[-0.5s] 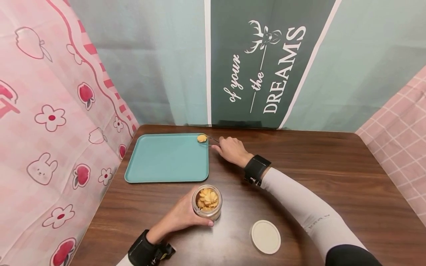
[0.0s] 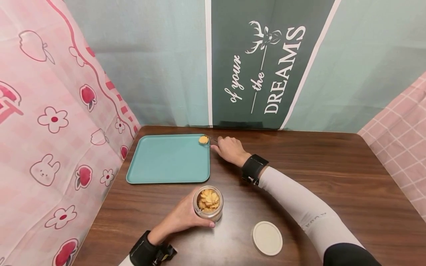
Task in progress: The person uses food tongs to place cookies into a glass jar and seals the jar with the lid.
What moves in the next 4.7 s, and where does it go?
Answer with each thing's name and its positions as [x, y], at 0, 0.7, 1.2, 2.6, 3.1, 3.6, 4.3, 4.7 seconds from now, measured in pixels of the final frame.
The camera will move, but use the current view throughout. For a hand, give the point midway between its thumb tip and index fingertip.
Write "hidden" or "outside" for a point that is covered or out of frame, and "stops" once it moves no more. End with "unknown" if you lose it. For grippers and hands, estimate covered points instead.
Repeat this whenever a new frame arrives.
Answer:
round golden cookie: [204, 140] [203, 140] [201, 144] [202, 160] [205, 178] [209, 195] [209, 196] hidden
metal food tongs: [214, 143] [214, 143] [213, 147] [219, 163] [223, 182] [228, 196] [229, 190] [227, 178]
right hand: [221, 147] [220, 148] [219, 152] [231, 174] [238, 191] [240, 204] [241, 198] [240, 187]

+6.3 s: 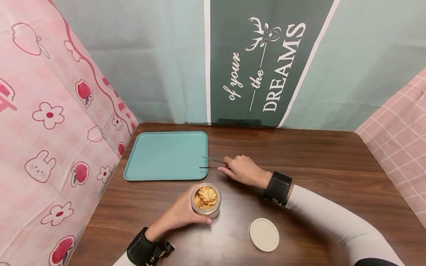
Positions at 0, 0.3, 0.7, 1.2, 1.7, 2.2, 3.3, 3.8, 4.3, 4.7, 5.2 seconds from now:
round cream jar lid: [264, 235] [264, 235] [264, 235] [264, 235] [264, 235] [264, 235] [264, 235] [263, 234] [254, 203] [237, 199] [228, 205]
glass jar of cookies: [206, 200] [206, 200] [206, 200] [206, 200] [206, 199] [206, 200] [207, 202] [208, 202] [211, 203] [215, 207] [220, 210]
left hand: [214, 204] [214, 204] [214, 204] [213, 204] [213, 202] [214, 203] [215, 207] [216, 207] [219, 209] [223, 212] [229, 215]
right hand: [228, 170] [226, 173] [227, 173] [227, 172] [228, 172] [238, 168] [253, 242] [261, 247] [254, 212] [239, 208] [229, 214]

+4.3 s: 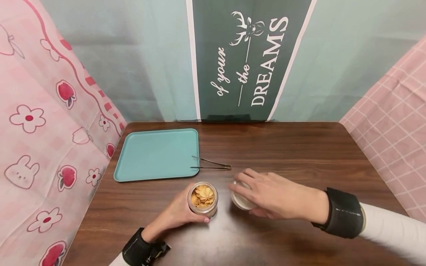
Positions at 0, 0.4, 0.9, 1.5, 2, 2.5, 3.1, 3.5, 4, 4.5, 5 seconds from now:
round cream jar lid: [244, 194] [227, 191] [219, 198] [218, 202] stops
glass jar of cookies: [203, 199] [207, 202] [212, 205] [216, 207] stops
left hand: [211, 203] [215, 206] [221, 208] [228, 209] stops
right hand: [244, 204] [229, 200] [221, 207] [218, 210] [218, 208] [220, 211] [215, 208] [222, 213] [223, 211] [220, 208] [219, 216]

